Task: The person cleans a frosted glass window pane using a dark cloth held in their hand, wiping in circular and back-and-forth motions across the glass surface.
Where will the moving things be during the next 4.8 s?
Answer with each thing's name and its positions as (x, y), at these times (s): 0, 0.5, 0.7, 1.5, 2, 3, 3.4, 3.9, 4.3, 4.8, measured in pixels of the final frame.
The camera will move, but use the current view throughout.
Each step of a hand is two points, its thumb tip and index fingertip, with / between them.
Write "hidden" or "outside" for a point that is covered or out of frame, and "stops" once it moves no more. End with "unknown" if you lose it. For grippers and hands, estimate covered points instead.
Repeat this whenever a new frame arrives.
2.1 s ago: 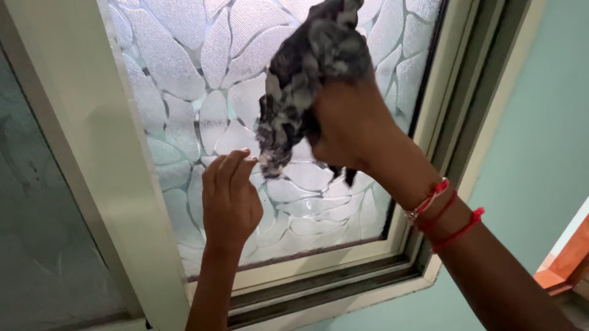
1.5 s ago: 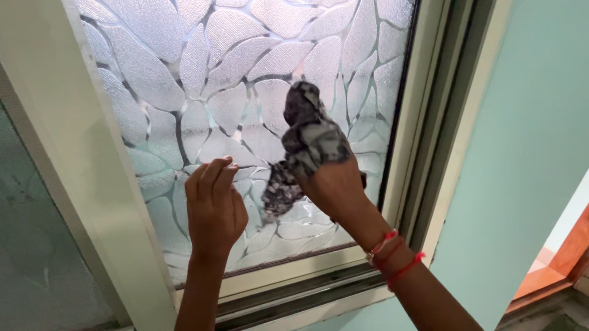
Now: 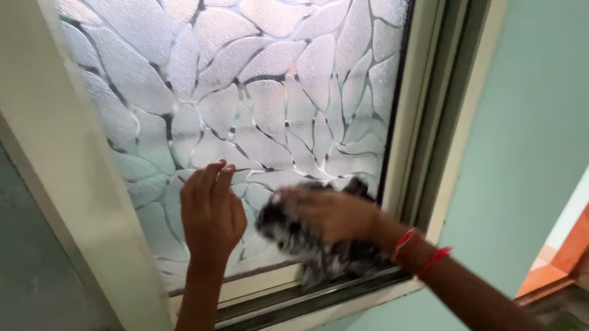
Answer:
dark grey patterned cloth: (311, 234) (331, 125) (328, 131) (325, 190) (328, 244) (346, 54) (338, 137) (351, 218) (355, 188) (361, 146)
left hand: (227, 189)/(228, 164) (229, 190)/(231, 167) (229, 191)/(230, 170) (232, 189)/(236, 170) (236, 189)/(241, 172) (235, 193)/(239, 174) (234, 194)/(241, 176) (237, 194)/(243, 177) (233, 193)/(239, 175) (243, 195)/(248, 177)
right hand: (309, 219)/(296, 207) (325, 95)/(353, 42) (335, 45)/(334, 46) (318, 155)/(332, 122) (316, 286)/(330, 225) (382, 45)/outside (330, 152)/(347, 124) (345, 229)/(324, 215) unknown

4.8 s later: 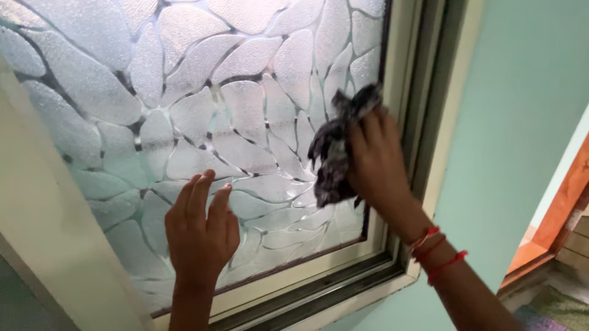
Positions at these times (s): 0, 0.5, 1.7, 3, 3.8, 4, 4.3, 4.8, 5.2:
dark grey patterned cloth: (341, 145) (353, 236) (324, 131) (340, 212) (309, 119) (320, 168) (338, 234) (305, 125) (268, 87)
right hand: (358, 154)/(350, 123) (359, 245)/(355, 224) (325, 135)/(336, 118) (348, 217)/(336, 197) (283, 136)/(285, 111) (300, 177)/(294, 167) (322, 245)/(318, 242) (317, 119)/(331, 69) (277, 83)/(252, 40)

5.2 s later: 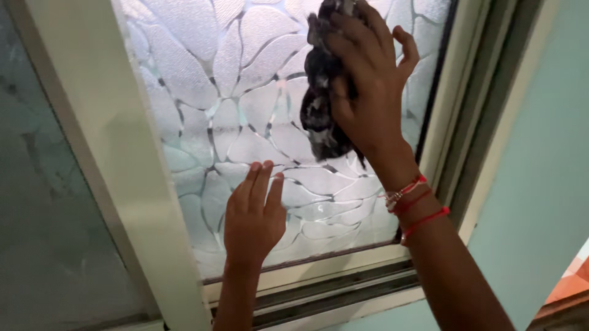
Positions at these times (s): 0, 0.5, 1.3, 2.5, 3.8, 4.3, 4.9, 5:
dark grey patterned cloth: (331, 83) (339, 175) (305, 45) (325, 273) (294, 238) (333, 253) (390, 203) (365, 160)
left hand: (273, 196)/(277, 174) (271, 195)/(276, 173) (272, 192)/(278, 171) (272, 194)/(279, 163) (247, 203)/(217, 172) (256, 204)/(245, 177) (270, 202)/(272, 176) (277, 205)/(280, 175)
right hand: (339, 80)/(325, 39) (324, 228)/(314, 167) (316, 53)/(300, 16) (315, 286)/(305, 272) (274, 262)/(257, 245) (332, 286)/(313, 279) (401, 229)/(374, 220) (367, 190)/(335, 176)

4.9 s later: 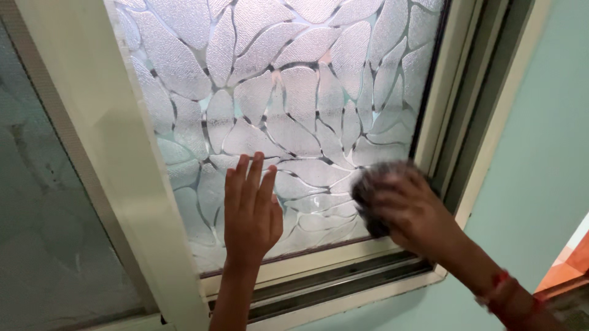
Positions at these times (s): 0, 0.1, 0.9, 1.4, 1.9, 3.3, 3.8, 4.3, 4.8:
dark grey patterned cloth: (387, 195) (360, 152) (210, 78) (412, 55) (204, 112) (217, 144) (246, 139) (401, 129) (336, 121)
left hand: (267, 194)/(268, 168) (274, 197)/(276, 168) (287, 203)/(285, 174) (279, 199)/(289, 166) (302, 218)/(309, 188) (302, 216)/(308, 189) (294, 213)/(298, 192) (296, 208)/(309, 184) (309, 225)/(324, 201)
right hand: (396, 220)/(370, 211) (362, 181)/(330, 168) (198, 110)/(173, 84) (402, 85)/(390, 58) (190, 144)/(163, 108) (206, 180)/(181, 156) (243, 180)/(212, 162) (391, 162)/(369, 133) (318, 158)/(303, 127)

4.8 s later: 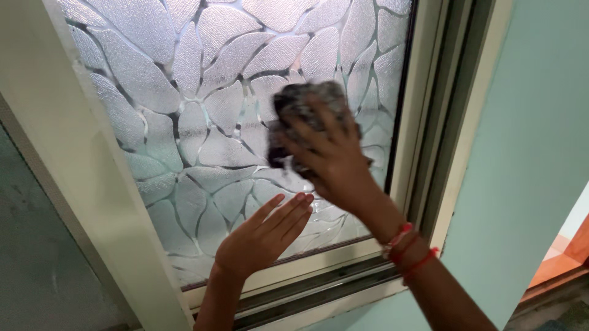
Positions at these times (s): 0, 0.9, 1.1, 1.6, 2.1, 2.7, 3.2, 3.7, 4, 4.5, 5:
dark grey patterned cloth: (311, 127) (267, 161) (356, 143) (341, 149) (199, 217) (274, 179) (367, 186) (373, 99) (377, 45) (195, 50) (210, 59)
left hand: (291, 231)/(305, 206) (294, 239)/(311, 216) (294, 234)/(311, 216) (294, 235)/(309, 217) (293, 237)/(309, 214) (286, 242)/(301, 227) (297, 234)/(312, 214) (294, 237)/(310, 218) (296, 236)/(310, 218) (293, 241)/(306, 223) (300, 239)/(313, 219)
right hand: (296, 164)/(277, 134) (263, 194)/(243, 190) (346, 166)/(331, 162) (322, 171)/(306, 159) (179, 253)/(161, 244) (279, 217)/(261, 207) (365, 211)/(342, 192) (360, 126)/(354, 101) (369, 65)/(355, 22) (181, 78)/(152, 46) (203, 91)/(164, 68)

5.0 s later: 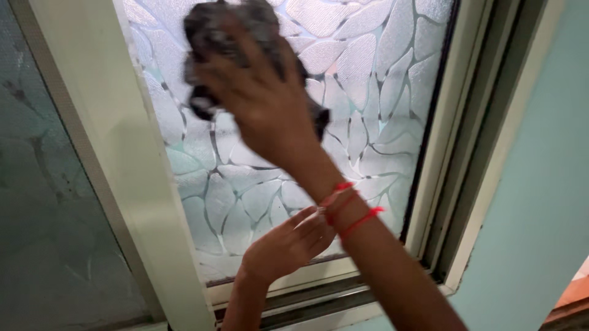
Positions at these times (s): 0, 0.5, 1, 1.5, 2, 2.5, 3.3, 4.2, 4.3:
dark grey patterned cloth: (247, 63) (422, 53) (260, 110) (209, 128) (392, 102) (339, 115) (252, 158) (298, 138) (254, 158)
right hand: (237, 93)/(204, 69) (408, 93)/(395, 59) (249, 137)/(221, 114) (174, 170)/(168, 153) (365, 142)/(356, 115) (309, 155)/(303, 124) (245, 189)/(220, 183) (284, 178)/(259, 161) (247, 198)/(211, 186)

